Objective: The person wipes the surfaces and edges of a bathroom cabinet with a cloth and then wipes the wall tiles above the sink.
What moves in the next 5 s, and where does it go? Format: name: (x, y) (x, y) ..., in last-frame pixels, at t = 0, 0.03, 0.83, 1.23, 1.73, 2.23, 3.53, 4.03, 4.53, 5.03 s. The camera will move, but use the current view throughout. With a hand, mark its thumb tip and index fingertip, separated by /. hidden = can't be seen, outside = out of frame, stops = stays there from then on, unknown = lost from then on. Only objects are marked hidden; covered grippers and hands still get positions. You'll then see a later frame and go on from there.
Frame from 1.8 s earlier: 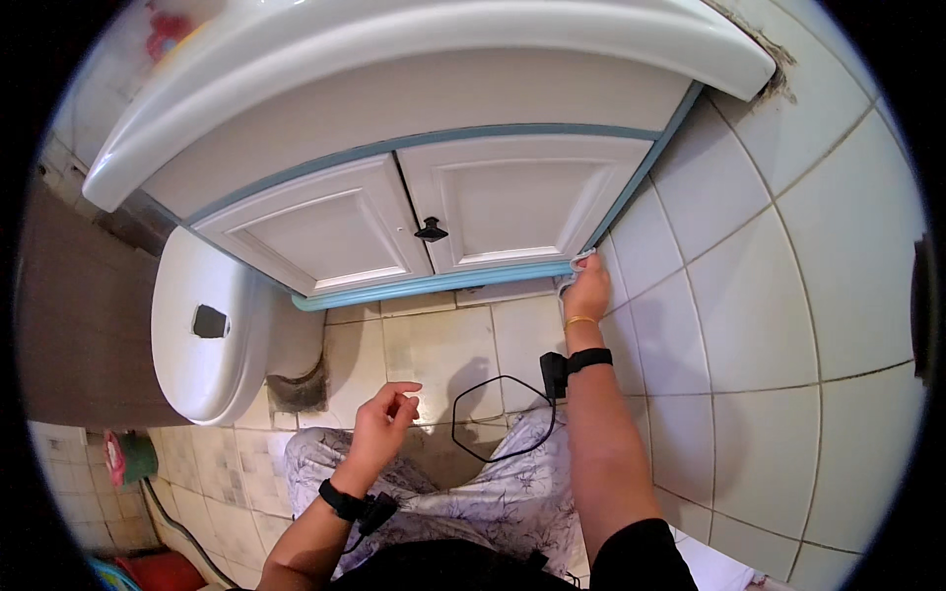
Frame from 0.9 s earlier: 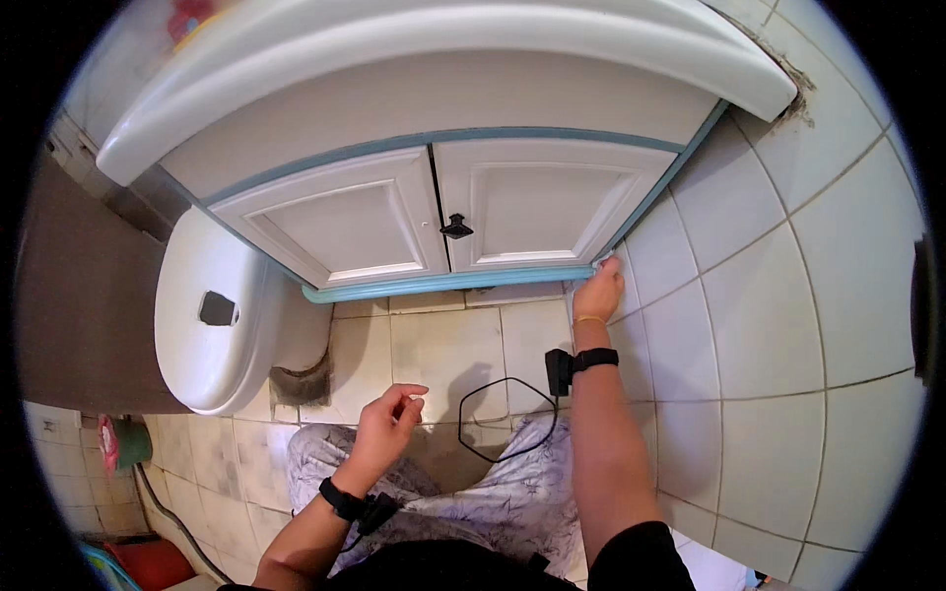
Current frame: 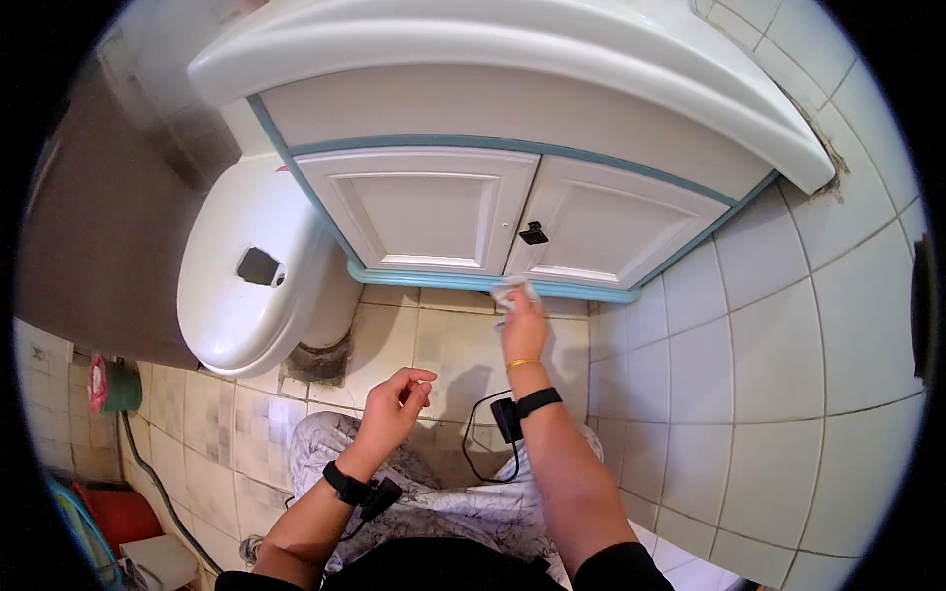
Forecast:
white cleaning cloth: (510, 291) (496, 293) (463, 305) (429, 323) (425, 388) (654, 318) hidden hidden hidden hidden
left hand: (427, 385)/(432, 377) (426, 385)/(431, 377) (411, 367)/(416, 361) (415, 336)/(394, 306) (409, 379)/(389, 366) (571, 476)/(482, 217) unknown
right hand: (516, 307)/(513, 292) (508, 307)/(504, 292) (477, 301)/(478, 289) (444, 317)/(437, 300) (433, 407)/(442, 355) (693, 409)/(681, 338) unknown

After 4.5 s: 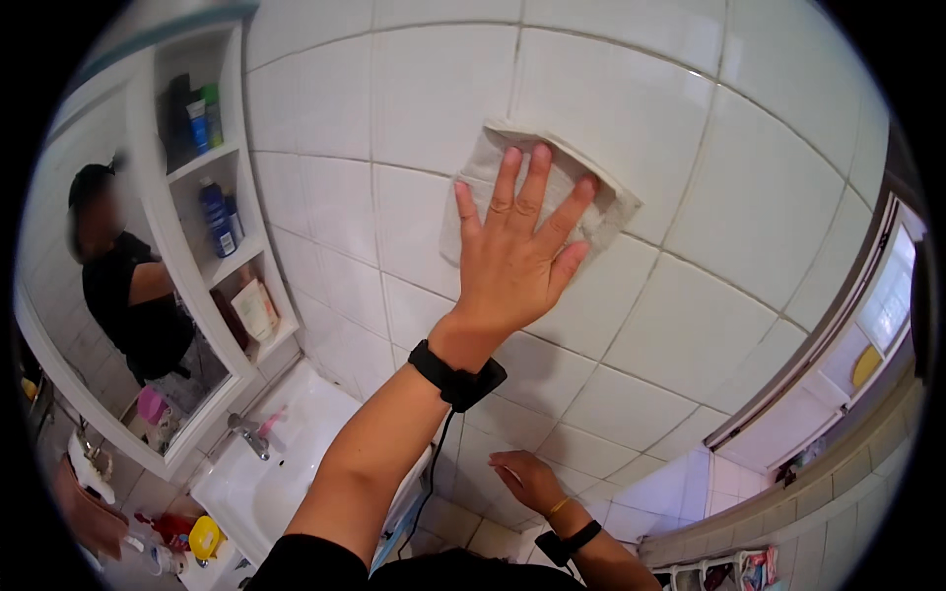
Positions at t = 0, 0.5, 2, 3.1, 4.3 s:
white cleaning cloth: (540, 192) (565, 228) (611, 357) (689, 351) (772, 255)
left hand: (571, 259)/(573, 208) (598, 296)/(606, 254) (623, 390)/(650, 364) (703, 392)/(734, 365) (780, 330)/(805, 303)
right hand: (500, 469)/(496, 463) (514, 469)/(511, 464) (529, 492)/(530, 488) (570, 516)/(570, 512) (594, 507)/(592, 502)

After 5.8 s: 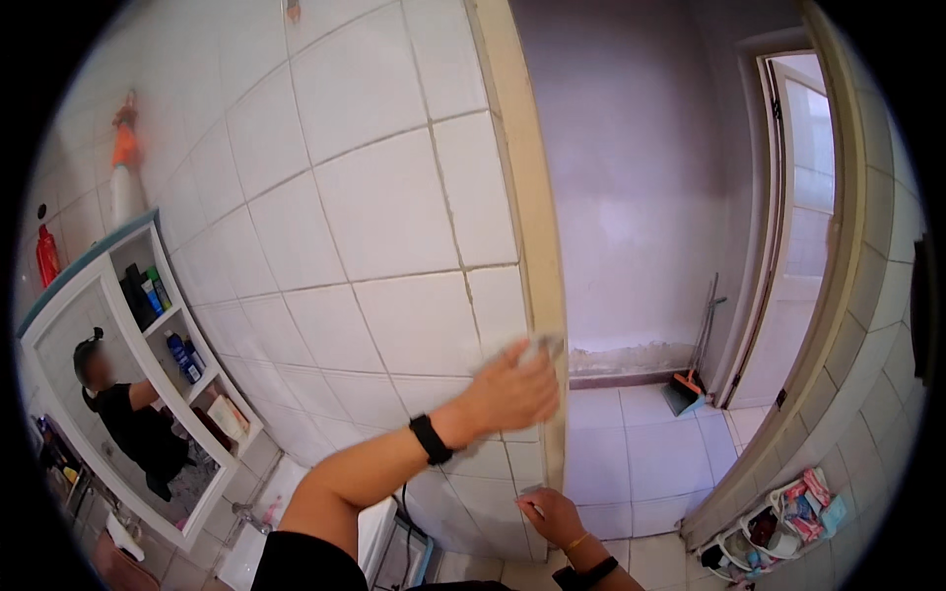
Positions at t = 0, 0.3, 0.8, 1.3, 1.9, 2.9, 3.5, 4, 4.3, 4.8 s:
white cleaning cloth: (532, 358) (517, 288) (510, 294) (490, 275) (448, 279) (404, 287) (374, 305) (359, 327) (376, 398) (353, 391)
left hand: (552, 389)/(541, 382) (563, 337)/(547, 335) (554, 347)/(561, 320) (531, 316)/(537, 269) (489, 312)/(482, 265) (450, 318)/(436, 274) (411, 326)/(393, 285) (395, 348)/(380, 313) (401, 408)/(389, 384) (381, 401)/(368, 379)
right hand: (521, 504)/(522, 502) (526, 505)/(527, 503) (526, 511)/(528, 508) (511, 515)/(511, 512) (500, 512)/(499, 509) (491, 516)/(491, 513) (481, 506)/(479, 503) (453, 503)/(452, 500) (438, 497)/(437, 495) (422, 491)/(420, 489)

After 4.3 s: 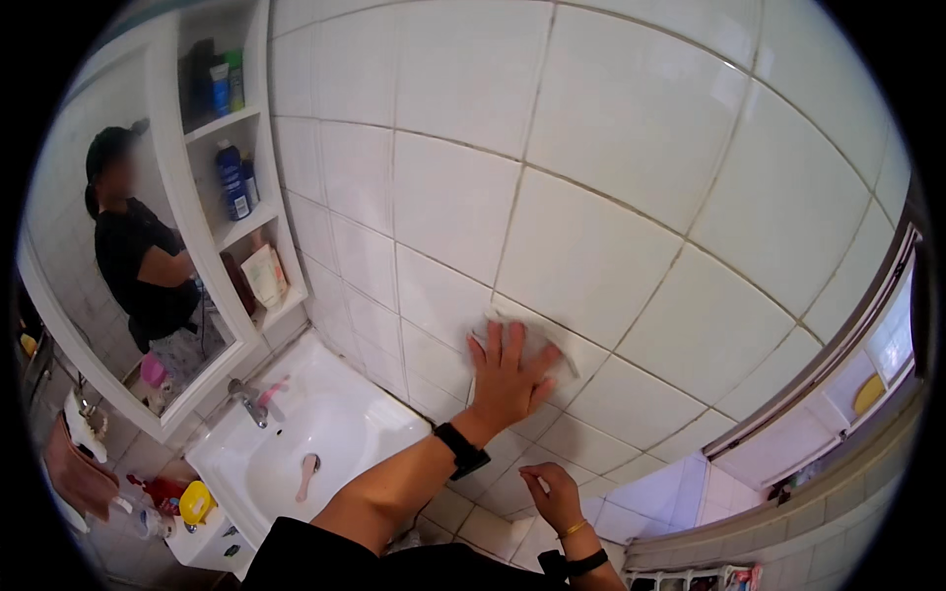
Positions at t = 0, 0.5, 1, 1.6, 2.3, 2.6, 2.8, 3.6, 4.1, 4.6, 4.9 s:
white cleaning cloth: (523, 346) (492, 323) (470, 292) (428, 309) (416, 290) (405, 252) (393, 280) (361, 216) (339, 213) (325, 213) (326, 255)
left hand: (549, 370)/(553, 339) (527, 353)/(524, 319) (513, 324)/(504, 283) (461, 321)/(448, 288) (446, 310)/(432, 275) (433, 272)/(419, 235) (423, 292)/(405, 258) (386, 225)/(360, 192) (364, 220)/(340, 195) (341, 215)/(320, 197) (340, 246)/(321, 238)
right hand: (525, 474)/(525, 471) (510, 462)/(508, 458) (505, 452)/(502, 447) (487, 441)/(485, 435) (466, 432)/(465, 430) (461, 427)/(460, 423) (459, 429)/(459, 426) (445, 421)/(445, 418) stops

